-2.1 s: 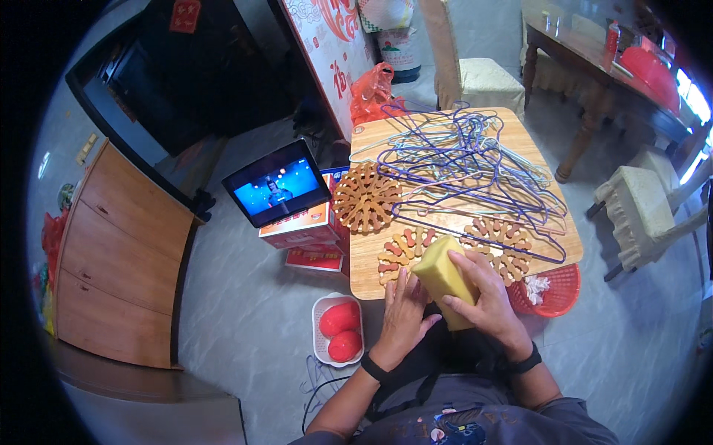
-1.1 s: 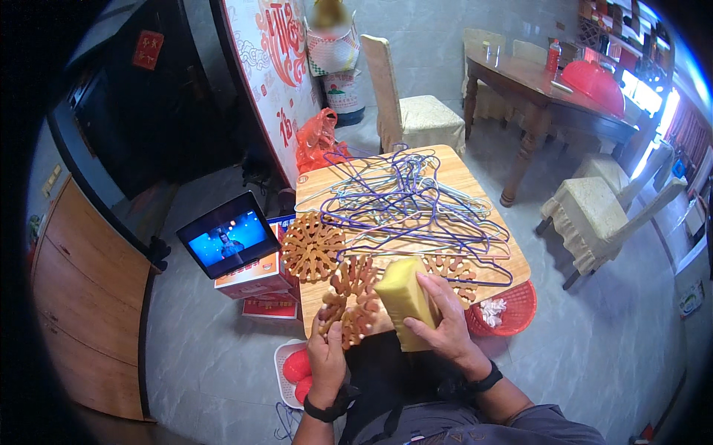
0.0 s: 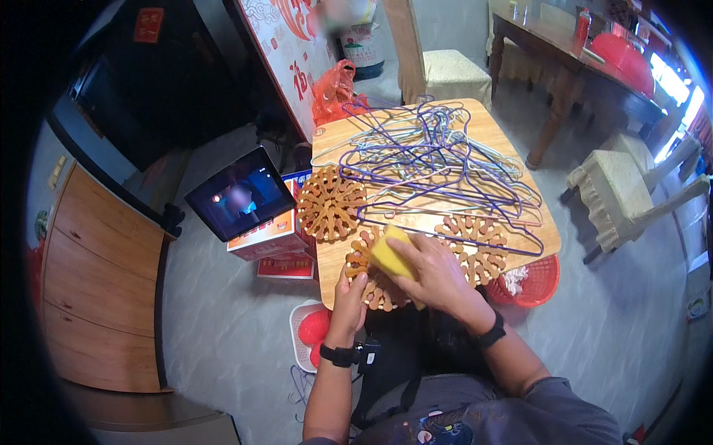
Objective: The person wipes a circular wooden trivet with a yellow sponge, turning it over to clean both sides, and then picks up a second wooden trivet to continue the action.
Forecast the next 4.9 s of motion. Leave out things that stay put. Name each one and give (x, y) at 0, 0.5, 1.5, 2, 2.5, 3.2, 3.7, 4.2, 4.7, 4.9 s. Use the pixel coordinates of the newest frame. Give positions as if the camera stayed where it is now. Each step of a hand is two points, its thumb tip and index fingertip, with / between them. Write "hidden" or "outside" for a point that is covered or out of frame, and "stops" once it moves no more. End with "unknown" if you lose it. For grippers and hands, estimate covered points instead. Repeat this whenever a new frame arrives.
yellow sponge: (394, 254) (397, 283) (384, 284) (393, 253) (399, 284) (399, 292) (404, 270) (387, 260) (397, 295) (401, 266)
right hand: (399, 277)/(393, 241) (407, 301)/(388, 271) (397, 308)/(381, 273) (394, 279)/(391, 241) (409, 305)/(396, 271) (410, 314)/(396, 281) (410, 296)/(403, 259) (391, 284)/(387, 246) (408, 321)/(393, 287) (406, 290)/(400, 256)

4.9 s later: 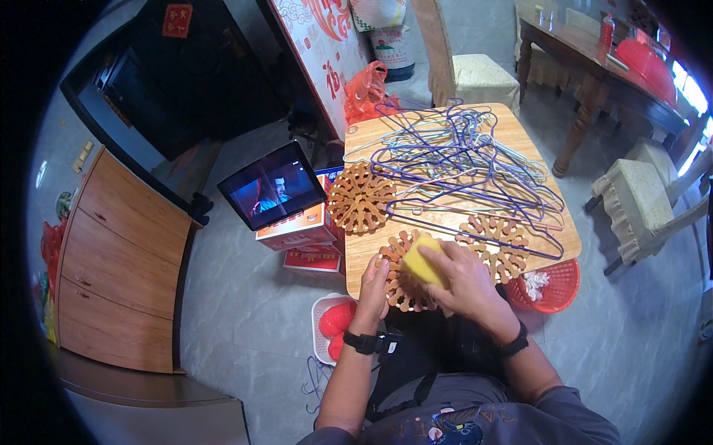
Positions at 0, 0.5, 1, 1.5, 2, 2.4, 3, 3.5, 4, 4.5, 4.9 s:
yellow sponge: (426, 260) (420, 252) (420, 252) (419, 252) (419, 253) (420, 252) (417, 261) (414, 258) (413, 273) (416, 254) (415, 254)
right hand: (429, 284)/(426, 251) (421, 276)/(421, 244) (422, 275)/(421, 243) (424, 273)/(421, 244) (422, 273)/(421, 244) (422, 273)/(421, 244) (423, 285)/(417, 251) (417, 283)/(413, 246) (424, 295)/(411, 262) (421, 277)/(415, 243) (421, 276)/(415, 243)

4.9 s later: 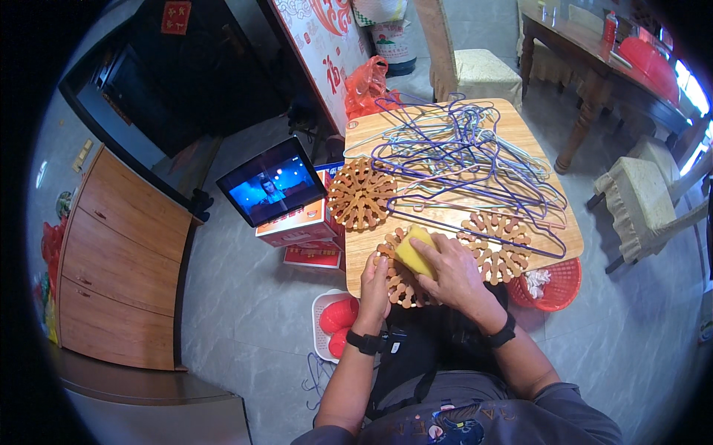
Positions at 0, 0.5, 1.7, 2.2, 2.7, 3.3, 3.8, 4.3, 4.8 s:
yellow sponge: (416, 251) (416, 270) (416, 287) (416, 249) (422, 285) (405, 276) (428, 259) (420, 253) (421, 253)
right hand: (421, 274)/(416, 240) (427, 291)/(416, 259) (429, 312)/(413, 279) (420, 273)/(416, 238) (431, 308)/(419, 278) (417, 298)/(404, 265) (433, 286)/(426, 250) (427, 276)/(422, 243) (429, 273)/(424, 246)

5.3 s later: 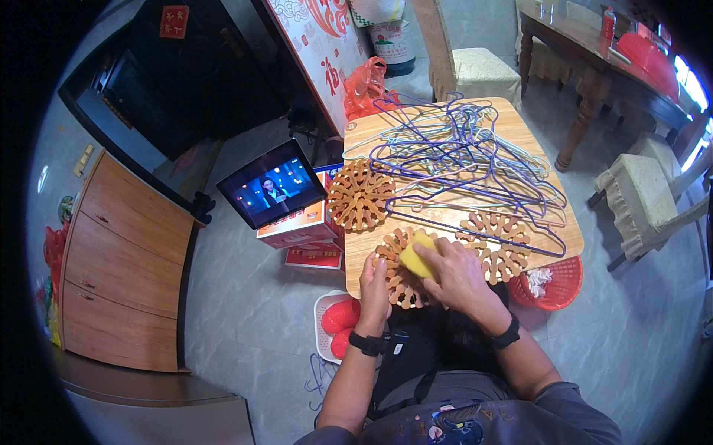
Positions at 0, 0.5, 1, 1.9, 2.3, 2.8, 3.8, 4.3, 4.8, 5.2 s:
yellow sponge: (420, 256) (416, 246) (415, 287) (415, 288) (411, 251) (413, 283) (410, 287) (411, 252) (405, 283) (419, 244)
right hand: (426, 277)/(420, 247) (422, 271)/(417, 238) (428, 311)/(413, 280) (426, 312)/(412, 279) (417, 273)/(411, 238) (424, 306)/(413, 277) (422, 311)/(407, 280) (418, 276)/(411, 240) (416, 307)/(403, 277) (423, 271)/(416, 237)

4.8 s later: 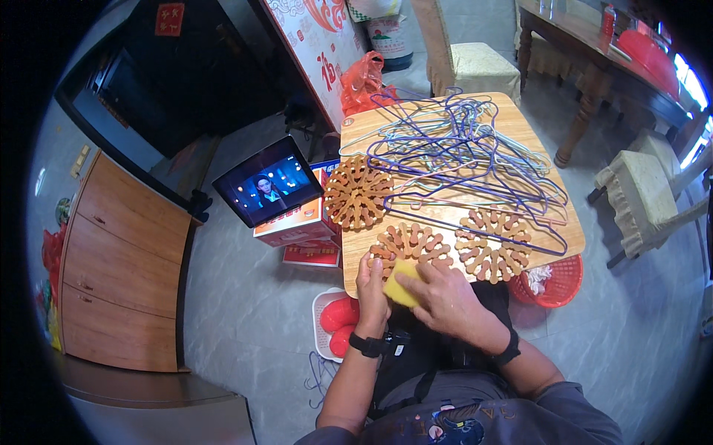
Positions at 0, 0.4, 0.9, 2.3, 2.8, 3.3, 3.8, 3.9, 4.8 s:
yellow sponge: (404, 283) (418, 243) (429, 263) (485, 222) (484, 221) (502, 212) (502, 209) (502, 210) (449, 247)
round wooden trivet: (409, 263) (407, 264) (407, 262) (362, 194) stops
round wooden trivet: (492, 245) (492, 245) (492, 245) (492, 245) (492, 245) (494, 242) (484, 254) (479, 258) (427, 260)
left hand: (376, 259)/(377, 249) (376, 258)/(377, 245) (376, 258)/(379, 246) (334, 206)/(311, 200) (351, 208)/(328, 183) (485, 292)/(500, 266) (474, 285)/(486, 270) (466, 288)/(478, 274) (390, 266)/(385, 247)
right hand: (416, 306)/(402, 276) (423, 270)/(415, 235) (438, 283)/(429, 248) (487, 219)/(487, 193) (490, 216)/(485, 192) (504, 208)/(502, 185) (506, 205)/(503, 183) (505, 205)/(502, 182) (450, 259)/(449, 224)

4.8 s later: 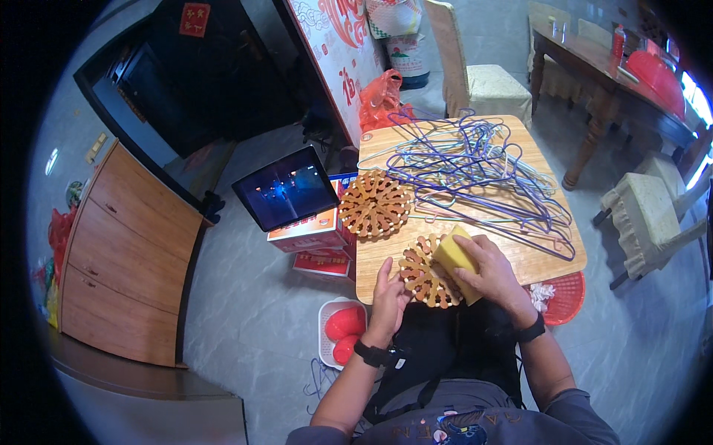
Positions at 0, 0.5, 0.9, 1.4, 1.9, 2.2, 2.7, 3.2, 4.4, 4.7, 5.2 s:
yellow sponge: (457, 260) (453, 259) (431, 256) (443, 257) (428, 291) (447, 251) (431, 295) (442, 275) (458, 279) (465, 278) (503, 268)
round wooden trivet: (436, 270) (435, 268) (433, 267) (433, 266) (432, 265) (432, 269) (431, 265) (432, 272) (436, 279) (432, 278) (449, 284)
left hand: (399, 277)/(395, 259) (413, 269)/(411, 250) (406, 267)/(408, 249) (401, 266)/(407, 250) (397, 269)/(403, 255) (399, 265)/(407, 250) (397, 266)/(403, 251) (397, 266)/(402, 250) (417, 279)/(407, 252) (444, 325)/(446, 290) (448, 313)/(454, 289)
right hand: (457, 271)/(457, 239) (454, 274)/(457, 237) (433, 279)/(432, 242) (448, 283)/(445, 246) (438, 315)/(426, 283) (446, 280)/(445, 241) (443, 314)/(431, 281) (447, 299)/(445, 267) (458, 288)/(461, 252) (466, 280)/(470, 247) (508, 271)/(515, 233)

